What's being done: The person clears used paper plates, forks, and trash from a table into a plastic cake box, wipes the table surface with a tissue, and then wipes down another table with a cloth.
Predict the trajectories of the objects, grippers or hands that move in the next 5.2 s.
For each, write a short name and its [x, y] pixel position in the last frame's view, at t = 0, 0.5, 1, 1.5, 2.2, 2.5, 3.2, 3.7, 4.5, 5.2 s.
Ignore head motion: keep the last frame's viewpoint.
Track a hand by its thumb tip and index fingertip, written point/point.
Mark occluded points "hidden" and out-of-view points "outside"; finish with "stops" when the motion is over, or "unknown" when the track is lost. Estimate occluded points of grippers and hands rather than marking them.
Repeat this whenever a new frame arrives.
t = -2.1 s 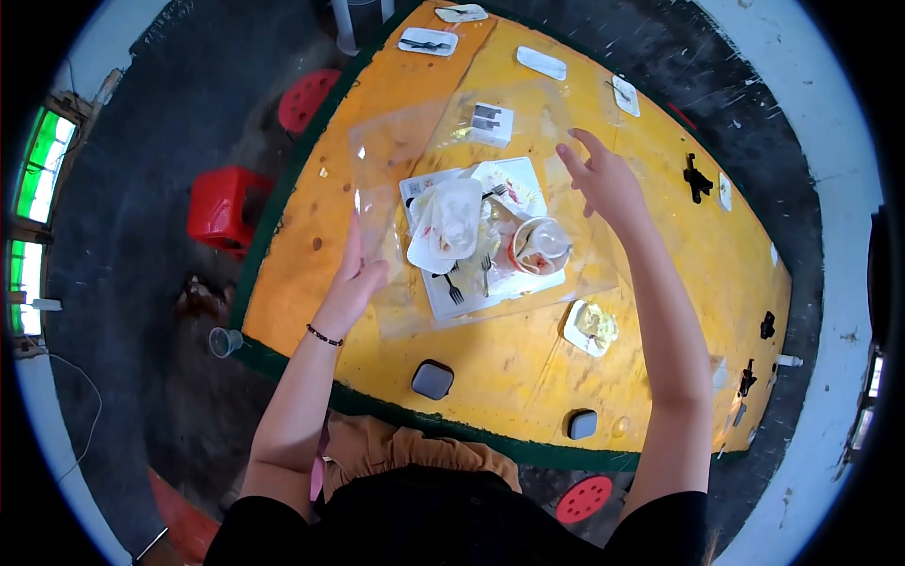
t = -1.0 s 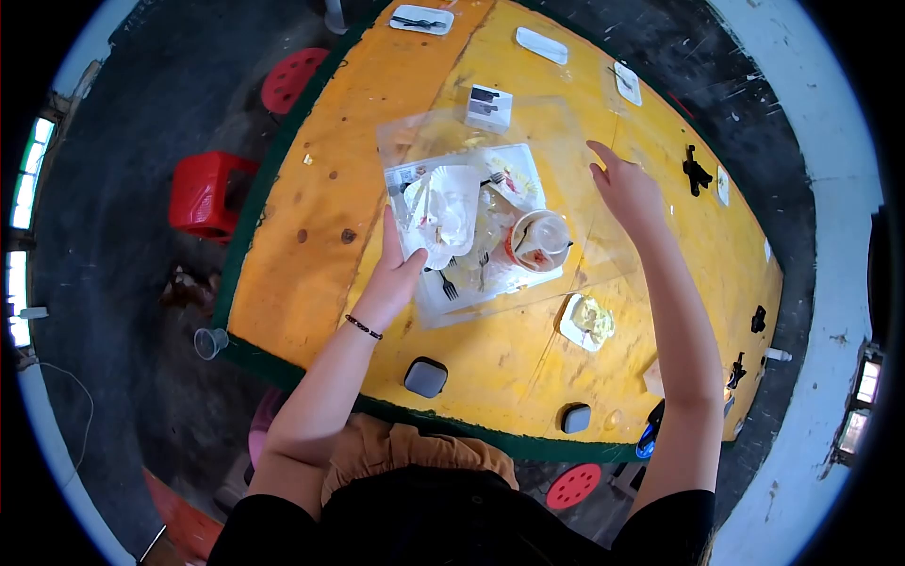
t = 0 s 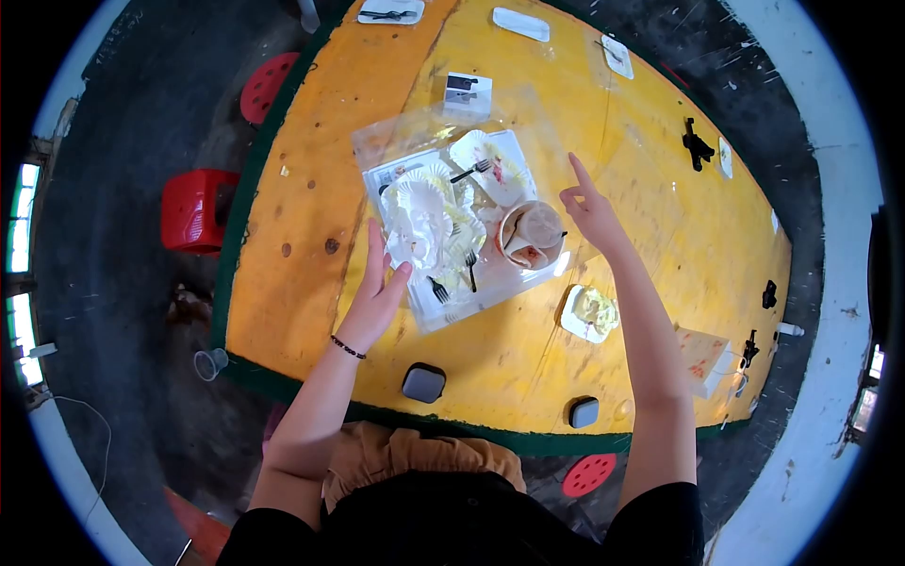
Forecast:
clear plastic cake box with trash: [462, 212] [462, 229] [463, 226] [461, 226] [460, 226] [455, 231] stops
gray square case: [424, 383] [424, 383] [424, 383] [424, 383] [424, 383] [424, 383] [424, 383] [420, 383] [461, 386] [463, 390]
left hand: [407, 266]/[374, 224] [420, 306]/[393, 264] [420, 309]/[393, 268] [422, 312]/[398, 268] [362, 294]/[377, 287] [360, 290]/[380, 292] [383, 331]/[384, 320] [383, 365]/[382, 362] [398, 402]/[399, 403] [429, 438]/[429, 436]
right hand: [564, 197]/[575, 156] [569, 207]/[579, 172] [568, 200]/[578, 174] [578, 220]/[579, 212] [591, 216]/[561, 232] [579, 234]/[550, 254] [575, 334]/[552, 330] [419, 409]/[431, 370] [457, 414]/[482, 384] [632, 409]/[651, 401]

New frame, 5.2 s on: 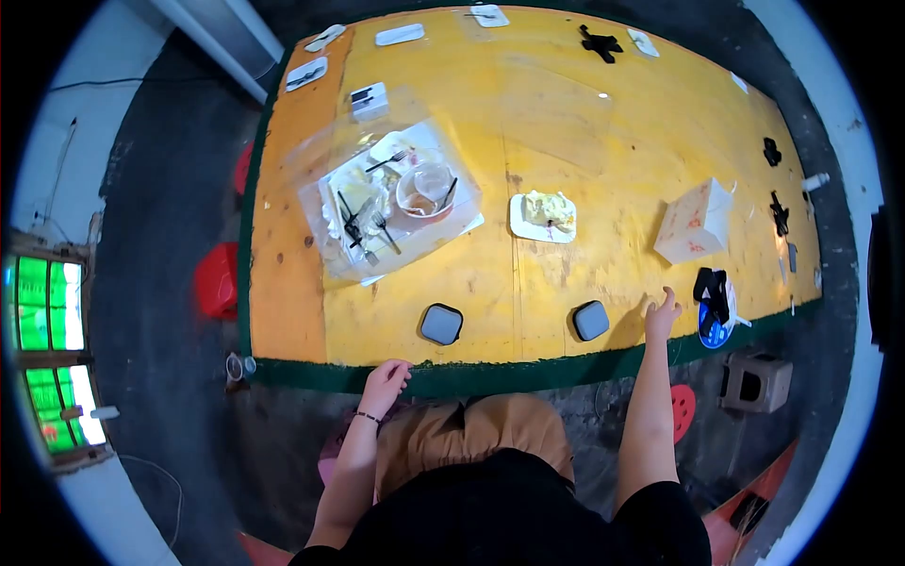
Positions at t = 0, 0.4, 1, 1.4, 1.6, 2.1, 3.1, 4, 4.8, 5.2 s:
clear plastic cup: [239, 368] [239, 368] [239, 368] [240, 359] [251, 354] [332, 215] hidden hidden hidden hidden
left hand: [404, 366]/[409, 368] [375, 399]/[383, 397] [249, 395]/[232, 388] [237, 362]/[221, 352] [239, 363]/[224, 341] [207, 365]/[204, 348] [171, 333]/[175, 328] [147, 283]/[152, 280] [145, 256]/[151, 253] [151, 202]/[158, 201]
right hand: [649, 302]/[667, 285] [651, 296]/[657, 281] [344, 187]/[339, 139] [283, 330]/[279, 293] [252, 373]/[239, 335] [301, 225]/[321, 174] [240, 350]/[254, 332] [247, 341]/[272, 331] [247, 335]/[272, 330] [209, 211]/[225, 197]

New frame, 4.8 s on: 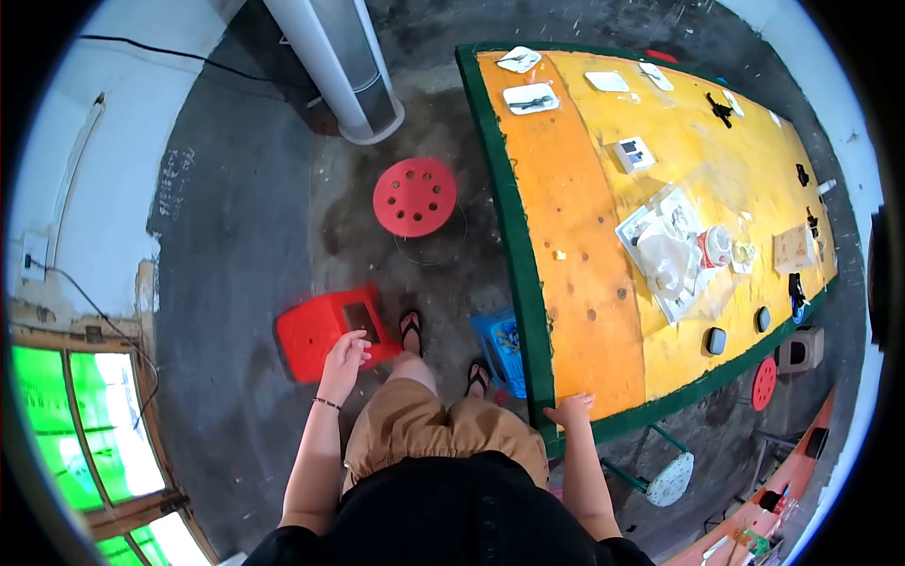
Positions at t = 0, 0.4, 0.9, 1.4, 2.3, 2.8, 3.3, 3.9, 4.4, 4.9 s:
paper plate with wrapped black forks: [530, 99] [530, 99] [530, 99] [530, 99] [530, 99] [530, 99] [530, 104] [549, 123] [546, 137] [546, 137]
used paper plate with black fork: [519, 59] [519, 59] [519, 59] [519, 59] [519, 59] [519, 59] [519, 59] [520, 66] [523, 73] [525, 80]
left hand: [359, 342]/[365, 335] [329, 242]/[339, 241] [360, 165]/[370, 168] [338, 164]/[346, 169] [396, 88]/[402, 96] [405, 95]/[410, 105] [478, 53]/[480, 59] [502, 53]/[500, 53] [510, 54]/[507, 55] [511, 59]/[509, 59]
right hand: [546, 411]/[582, 394] [498, 262]/[525, 243] [510, 232]/[551, 213] [508, 235]/[547, 212] [506, 234]/[543, 212] [518, 227]/[543, 212] [527, 103]/[528, 116] [556, 103]/[567, 108] [534, 86]/[537, 88] [535, 54]/[539, 55]

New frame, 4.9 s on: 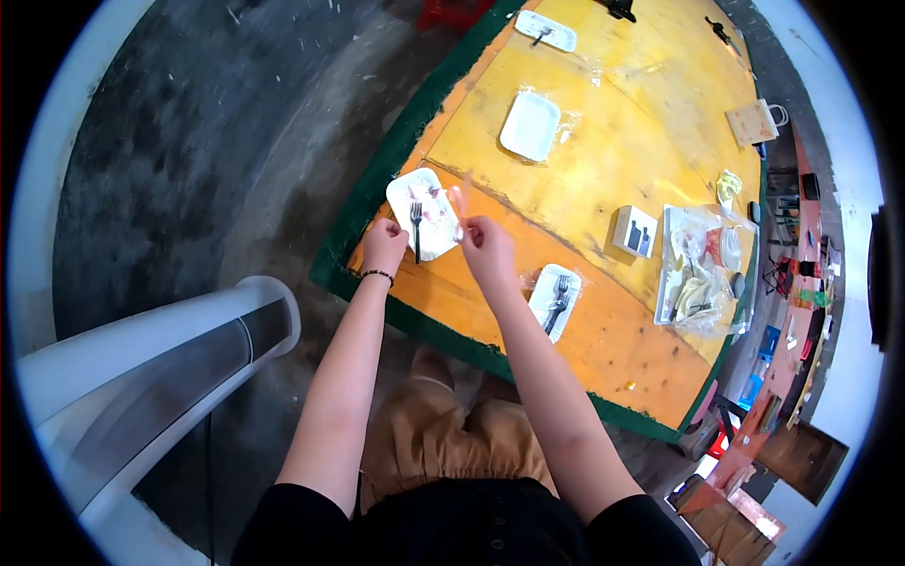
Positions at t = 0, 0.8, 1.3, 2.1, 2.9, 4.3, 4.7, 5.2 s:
paper plate with wrapped black forks: [553, 301] [553, 301] [553, 301] [546, 298] [533, 129] stops
used paper plate with black fork: [424, 214] [603, 246] [718, 270] [718, 270] [718, 270] hidden hidden hidden
pink ribbon: [458, 207] [612, 238] [720, 265] [720, 265] [720, 265] hidden hidden hidden
left hand: [404, 232]/[399, 234] [624, 272]/[620, 269] [734, 262]/[726, 276] [385, 343]/[391, 347] [277, 199]/[284, 208] outside outside [549, 17]/[549, 22]
right hand: [464, 235]/[467, 228] [627, 351]/[623, 340] [665, 371]/[663, 363] [546, 311]/[559, 310] [552, 149]/[590, 153] [409, 78]/[456, 94] [541, 44]/[551, 62] [546, 45]/[555, 63]

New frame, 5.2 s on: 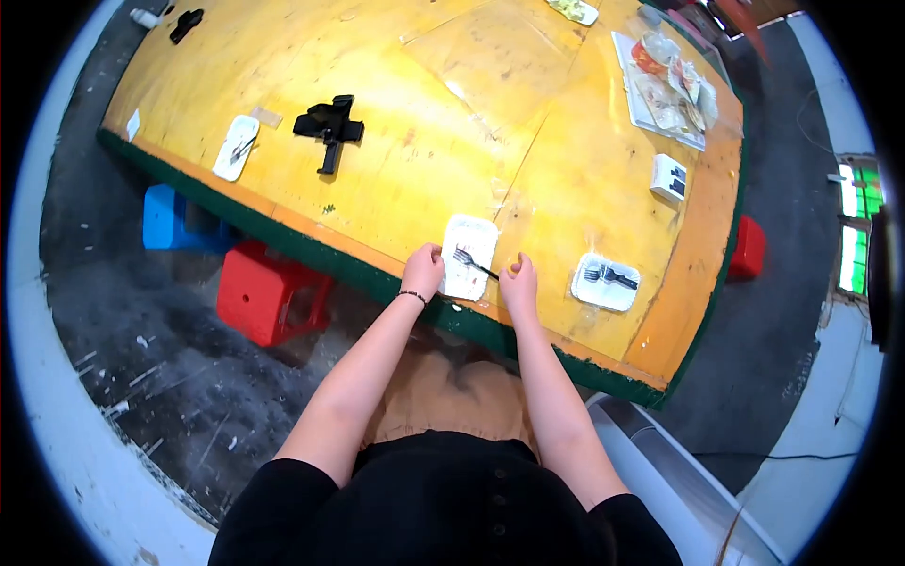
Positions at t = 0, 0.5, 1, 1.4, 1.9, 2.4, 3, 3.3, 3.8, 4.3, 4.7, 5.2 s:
used paper plate with black fork: [468, 258] [469, 253] [519, 282] [530, 315] [540, 327] [542, 328] [536, 334] [539, 334] [535, 338] [548, 336] [592, 313] [700, 238]
crumpled clear plastic wrapper: [511, 215] [511, 220] [553, 244] [565, 278] [577, 292] hidden hidden hidden hidden hidden hidden hidden
small white cake crumb: [457, 307] [457, 307] [457, 307] [461, 311] [460, 314] [459, 317] [533, 345] hidden hidden hidden hidden hidden
left hand: [437, 256]/[437, 252] [441, 248]/[446, 242] [445, 300]/[442, 289] [464, 315]/[451, 303] [467, 311]/[460, 304] [457, 316]/[457, 307] [514, 371]/[533, 343] [511, 375]/[524, 337] [517, 375]/[528, 335] [521, 362]/[528, 323] [516, 320]/[522, 297] [516, 243]/[523, 231]
right hand: [506, 269]/[522, 254] [495, 263]/[492, 258] [531, 295]/[529, 288] [546, 330]/[542, 318] [557, 338]/[553, 325] [559, 339]/[554, 326] [561, 344]/[554, 329] [564, 344]/[561, 328] [563, 348]/[559, 331] [572, 348]/[566, 332] [610, 334]/[606, 317] [713, 268]/[709, 254]

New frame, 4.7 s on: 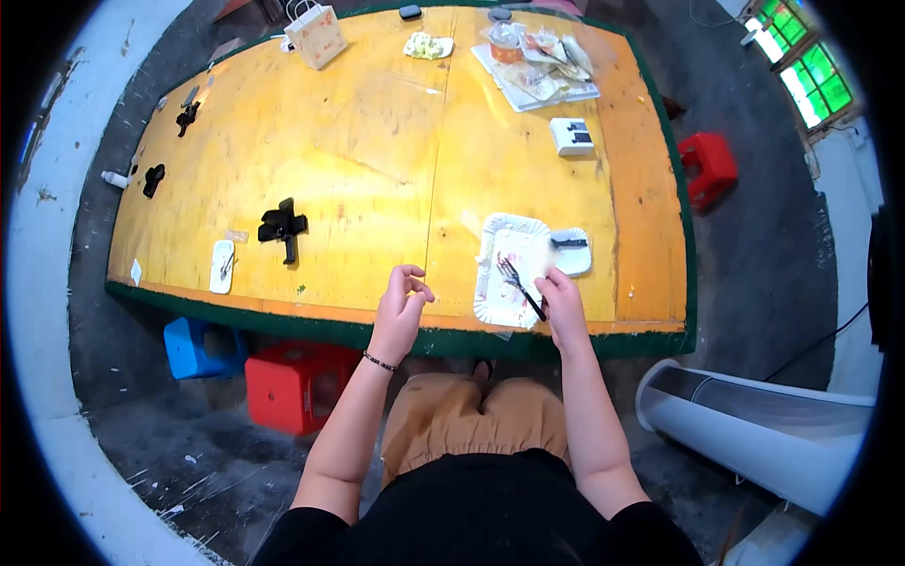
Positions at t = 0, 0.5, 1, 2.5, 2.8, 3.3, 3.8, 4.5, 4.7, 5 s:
used paper plate with black fork: [512, 270] [561, 150] outside hidden hidden hidden hidden hidden hidden hidden
flat clear plastic wrapper: [236, 236] [236, 236] [236, 236] [236, 236] [232, 234] [216, 226] [201, 220] stops
left hand: [420, 294]/[421, 276] [405, 239]/[409, 229] [400, 248]/[401, 243] [198, 283]/[203, 283] [198, 288]/[200, 289] [197, 273]/[200, 273] [204, 270]/[205, 269] stops
right hand: [537, 280]/[529, 268] [589, 164]/[581, 157] outside [231, 236]/[231, 224] [235, 240]/[237, 229] [212, 232]/[215, 232] [195, 227]/[196, 232] stops

